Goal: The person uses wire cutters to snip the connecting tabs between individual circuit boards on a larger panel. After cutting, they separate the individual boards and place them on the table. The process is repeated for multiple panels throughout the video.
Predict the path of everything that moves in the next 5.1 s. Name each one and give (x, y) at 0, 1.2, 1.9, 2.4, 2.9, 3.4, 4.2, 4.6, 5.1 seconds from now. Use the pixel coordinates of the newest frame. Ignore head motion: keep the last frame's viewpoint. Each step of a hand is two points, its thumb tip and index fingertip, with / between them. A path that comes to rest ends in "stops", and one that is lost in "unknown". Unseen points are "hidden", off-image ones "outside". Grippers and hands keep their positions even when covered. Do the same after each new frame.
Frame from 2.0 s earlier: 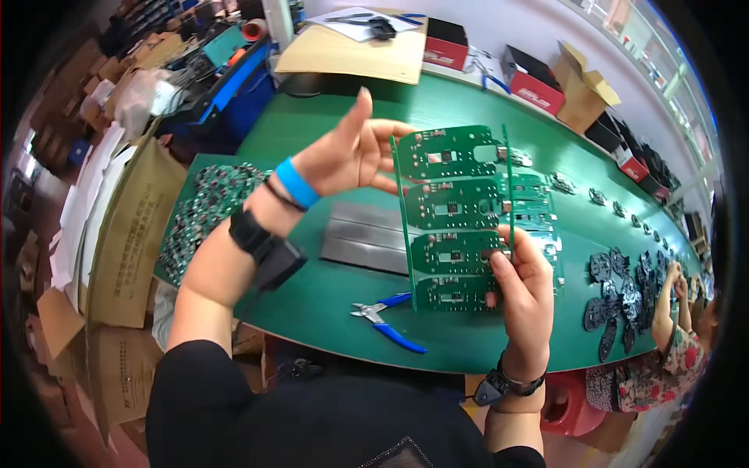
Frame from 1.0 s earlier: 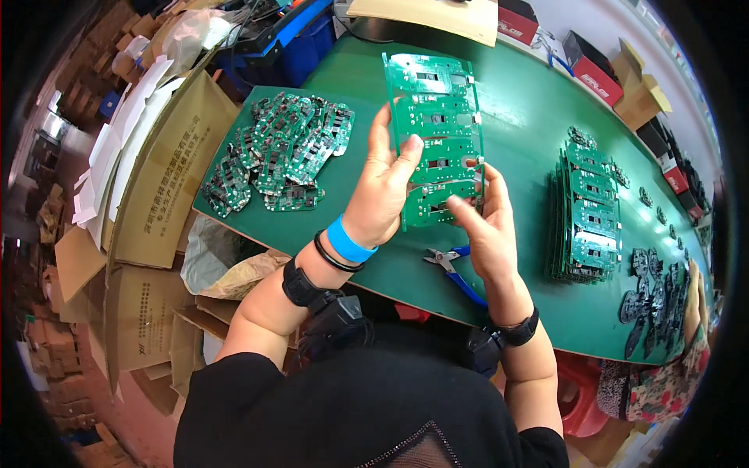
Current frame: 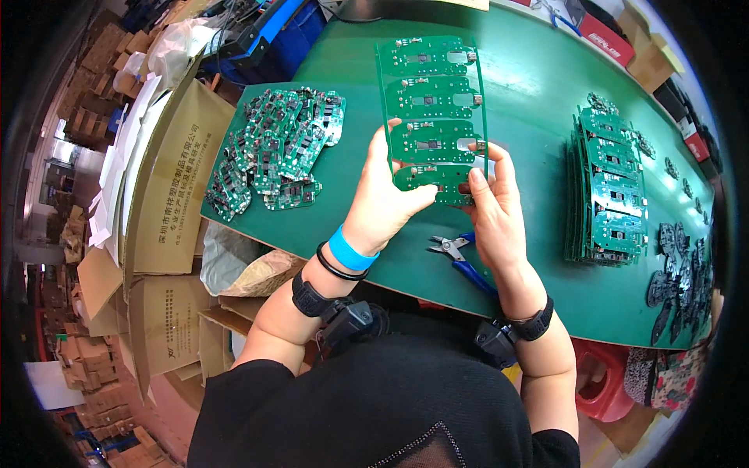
green circuit board panel: (433, 119) (430, 123) (428, 124) (442, 126) (449, 119) (384, 100) (457, 114) (449, 132) (449, 125)
left hand: (436, 190)/(405, 119) (439, 189)/(415, 124) (437, 194)/(415, 128) (403, 166)/(384, 124) (376, 144)/(377, 139) (371, 110)/(383, 103) (432, 109)/(440, 93) (448, 120)/(455, 106) (467, 105)/(464, 87)
right hand: (470, 170)/(470, 147) (470, 168)/(471, 144) (469, 172)/(469, 147) (476, 165)/(472, 145) (484, 160)/(478, 141) (448, 187)/(452, 188) (500, 139)/(502, 86) (501, 130)/(497, 109) (502, 120)/(501, 89)

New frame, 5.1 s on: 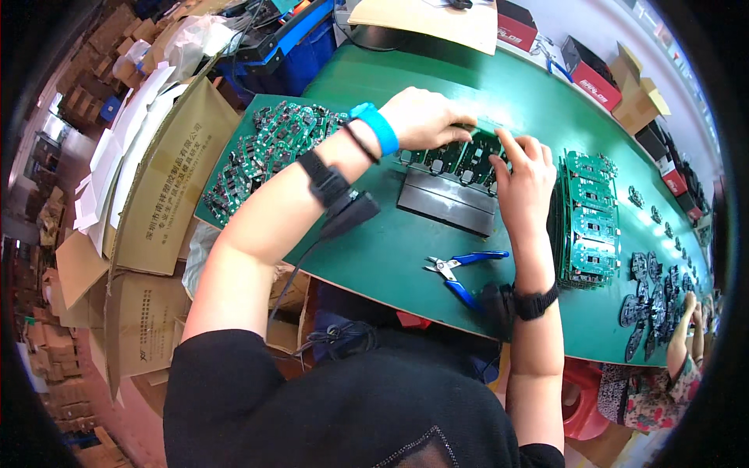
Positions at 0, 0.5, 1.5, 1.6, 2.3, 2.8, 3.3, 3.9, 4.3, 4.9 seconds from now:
green circuit board panel: (451, 158) (456, 138) (453, 170) (450, 157) (454, 168) hidden hidden hidden hidden hidden
small green circuit board: hidden hidden hidden hidden hidden (447, 138) (560, 86) (596, 138) (606, 147) (606, 147)
small green circuit board: hidden hidden hidden hidden hidden (418, 140) (509, 106) (559, 159) (536, 118) (568, 119)
small green circuit board: hidden hidden hidden hidden hidden (479, 156) (485, 215) (498, 228) (493, 231) (507, 207)
small green circuit board: hidden hidden hidden hidden hidden (501, 182) (504, 262) (516, 293) (507, 292) (506, 260)
left hand: (470, 142)/(468, 126) (464, 114)/(454, 112) (466, 125)/(454, 143) (466, 119)/(455, 142) (453, 165)/(451, 155) (451, 120)/(441, 124) (522, 78)/(517, 79) (572, 141)/(560, 134) (527, 79)/(527, 100) (489, 219)/(527, 204)
right hand: (498, 158)/(502, 130) (512, 174)/(524, 167) (500, 185)/(499, 167) (498, 172)/(499, 162) (495, 174)/(498, 165) (491, 140)/(496, 134) (489, 224)/(492, 210) (483, 254)/(480, 236) (475, 256)/(474, 240) (498, 218)/(505, 202)

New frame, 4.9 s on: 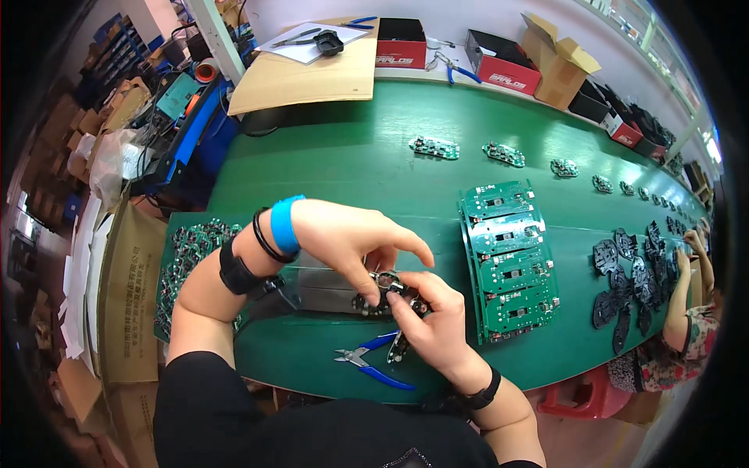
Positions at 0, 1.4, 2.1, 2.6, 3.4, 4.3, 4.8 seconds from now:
green circuit board panel: (510, 260) (510, 260) (510, 260) (510, 260) (368, 289) (284, 317) (299, 341)
blue-handled wire cutters: (367, 358) (367, 358) (367, 358) (367, 358) (367, 358) (414, 330) (340, 311)
small green circuit board: (384, 295) (376, 164) stops
small green circuit board: (400, 344) (301, 135) (297, 174) stops
left hand: (375, 305)/(424, 268) (303, 128)/(299, 126) (281, 139)/(278, 156) (316, 301)/(316, 307) (345, 311)/(366, 270) (258, 294)/(289, 276) (274, 319)/(298, 286)
right hand: (391, 297)/(396, 277) (394, 296)/(390, 274) (392, 303)/(384, 301) (459, 291)/(481, 259) (386, 353)/(415, 273) (417, 350)/(409, 314) (363, 320)/(359, 281)

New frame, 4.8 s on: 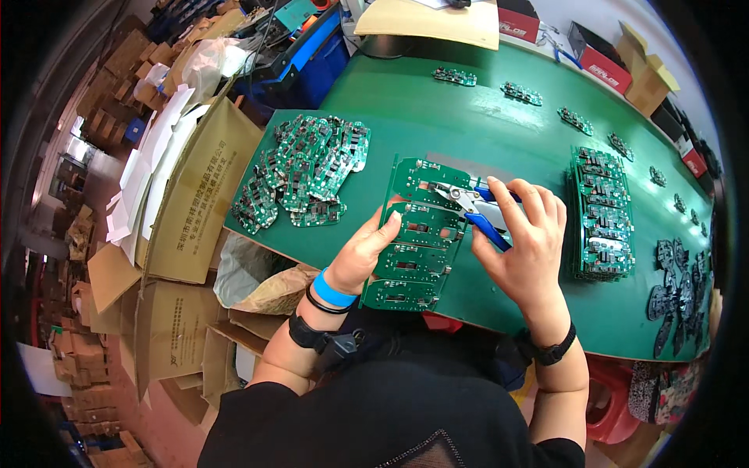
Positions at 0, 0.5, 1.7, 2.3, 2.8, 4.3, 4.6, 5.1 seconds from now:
blue-handled wire cutters: (474, 206) (479, 209) (477, 211) (477, 211) (479, 215) (486, 231) (464, 236) (463, 234)
left hand: (398, 207)/(421, 186) (400, 211)/(423, 189) (404, 216)/(426, 198) (405, 218)/(425, 196) (406, 225)/(422, 207) (366, 195)/(423, 191) (386, 191)/(416, 181) (394, 200)/(418, 185)
right hand: (483, 228)/(494, 183) (487, 233)/(498, 186) (497, 234)/(500, 186) (494, 238)/(499, 188) (495, 240)/(498, 194) (495, 251)/(507, 211) (483, 259)/(489, 212) (480, 260)/(486, 210)

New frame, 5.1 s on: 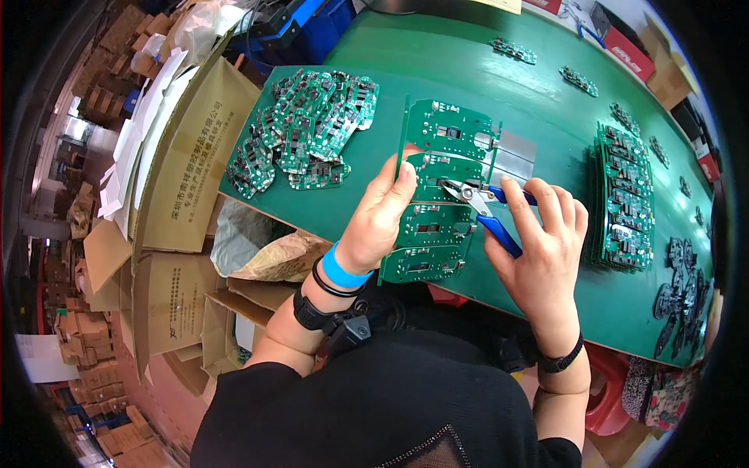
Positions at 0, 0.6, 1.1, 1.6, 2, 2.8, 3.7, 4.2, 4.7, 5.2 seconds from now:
green circuit board panel: (441, 193) (440, 191) (417, 203) (429, 176) (433, 172) (430, 171) (421, 201) (423, 161) (425, 156) (424, 154)
blue-handled wire cutters: (481, 206) (481, 204) (500, 200) (512, 214) (472, 221) (473, 218) (503, 200) (504, 231) (470, 241) (470, 239)
left hand: (406, 162)/(433, 147) (401, 157)/(429, 143) (375, 152)/(439, 154) (387, 135)/(424, 130) (396, 132)/(425, 121) (388, 130)/(417, 114) (379, 151)/(440, 151) (369, 119)/(423, 120) (376, 112)/(416, 105) (373, 109)/(414, 100)
right hand: (496, 235)/(509, 181) (494, 231)/(505, 185) (506, 221)/(520, 185) (518, 238)/(532, 192) (492, 248)/(494, 195) (491, 245)/(493, 192) (505, 219)/(518, 183) (513, 254)/(524, 206) (484, 269)/(491, 215) (488, 266)/(489, 212)

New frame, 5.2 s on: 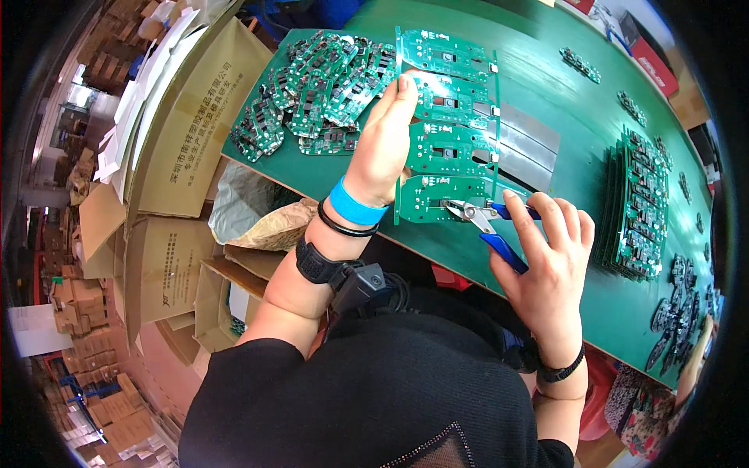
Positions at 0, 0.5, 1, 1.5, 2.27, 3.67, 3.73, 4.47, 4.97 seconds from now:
green circuit board panel: (448, 129) (448, 127) (437, 124) (437, 173) (457, 198) (543, 123) (545, 122) (511, 82) (483, 63)
blue-handled wire cutters: (486, 223) (485, 223) (482, 220) (530, 189) (510, 223) (510, 230) stops
left hand: (399, 76)/(442, 73) (409, 76)/(444, 73) (399, 75)/(435, 69) (397, 112)/(460, 121) (422, 125)/(485, 145) (540, 116)/(558, 107) (541, 116)/(558, 109) (528, 75)/(544, 65) (501, 49)/(507, 39)
right hand: (503, 254)/(511, 197) (500, 255)/(509, 199) (497, 251)/(505, 201) (532, 213)/(551, 178) (510, 233)/(532, 189) (527, 180)/(520, 170) (528, 183)/(520, 171) (567, 169)/(578, 154) (560, 199)/(556, 184)

